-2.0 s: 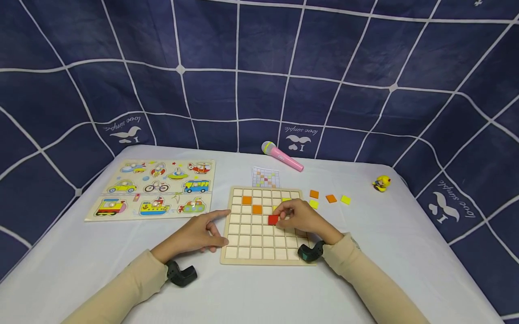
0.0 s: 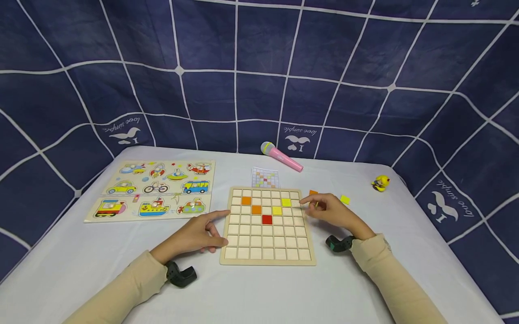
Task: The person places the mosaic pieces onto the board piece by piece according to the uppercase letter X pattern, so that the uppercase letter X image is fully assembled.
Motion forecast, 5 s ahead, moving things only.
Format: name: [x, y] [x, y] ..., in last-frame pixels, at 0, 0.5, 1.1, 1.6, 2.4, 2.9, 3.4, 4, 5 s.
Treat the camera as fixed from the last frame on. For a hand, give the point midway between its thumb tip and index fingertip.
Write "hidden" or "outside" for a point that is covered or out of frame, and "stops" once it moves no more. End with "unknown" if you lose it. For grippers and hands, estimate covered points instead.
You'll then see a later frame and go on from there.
yellow square mosaic tile: [313, 204] [313, 204] [317, 208] [318, 207] [302, 209] [289, 217] [275, 225] [261, 229] [256, 230]
right hand: [302, 211] [315, 204] [317, 211] [320, 211] [304, 213] [290, 222] [275, 231] [261, 234] [257, 234]

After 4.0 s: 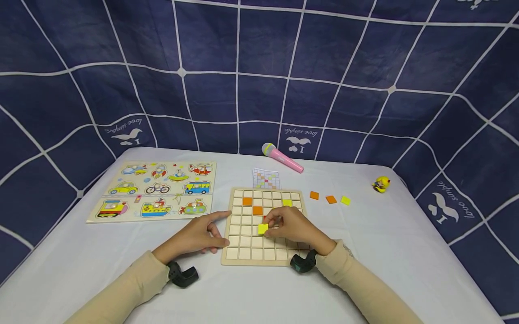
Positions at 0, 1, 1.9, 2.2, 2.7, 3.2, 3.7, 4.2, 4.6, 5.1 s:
orange square mosaic tile: [331, 199] [331, 199] [331, 199] [331, 199] [331, 199] [331, 199] [331, 199] [329, 204] [321, 204] [309, 209]
right hand: [262, 234] [258, 235] [289, 221] [301, 212] [319, 200] [329, 198] [332, 202] [330, 206] [323, 207] [310, 212]

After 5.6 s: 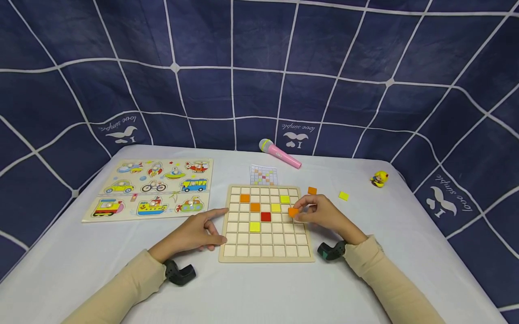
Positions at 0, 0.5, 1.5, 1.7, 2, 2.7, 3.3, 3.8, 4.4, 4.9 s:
orange square mosaic tile: [293, 212] [283, 223] [277, 227] stops
right hand: [293, 217] [282, 227] [276, 231] [276, 231] [278, 230] [295, 212] [325, 192] [341, 188] [345, 196] [344, 201]

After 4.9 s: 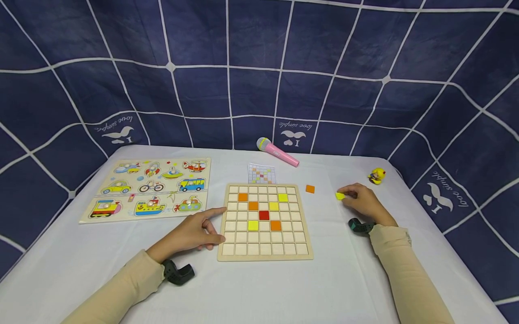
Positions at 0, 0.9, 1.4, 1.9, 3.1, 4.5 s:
yellow square mosaic tile: [341, 196] [327, 194] [315, 196] [304, 200] [269, 223] [241, 237]
right hand: [341, 198] [329, 198] [316, 200] [305, 204] [267, 228] [239, 240]

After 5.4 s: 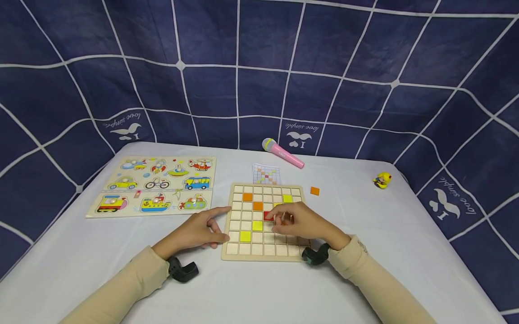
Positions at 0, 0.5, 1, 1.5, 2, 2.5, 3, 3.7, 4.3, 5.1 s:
orange square mosaic tile: [315, 191] [315, 191] [315, 191] [315, 191] [315, 191] [315, 192] [313, 197] [310, 214] [302, 225] [294, 238]
right hand: [267, 228] [297, 206] [317, 192] [323, 188] [318, 193] [318, 194] [316, 200] [312, 218] [304, 230] [296, 242]

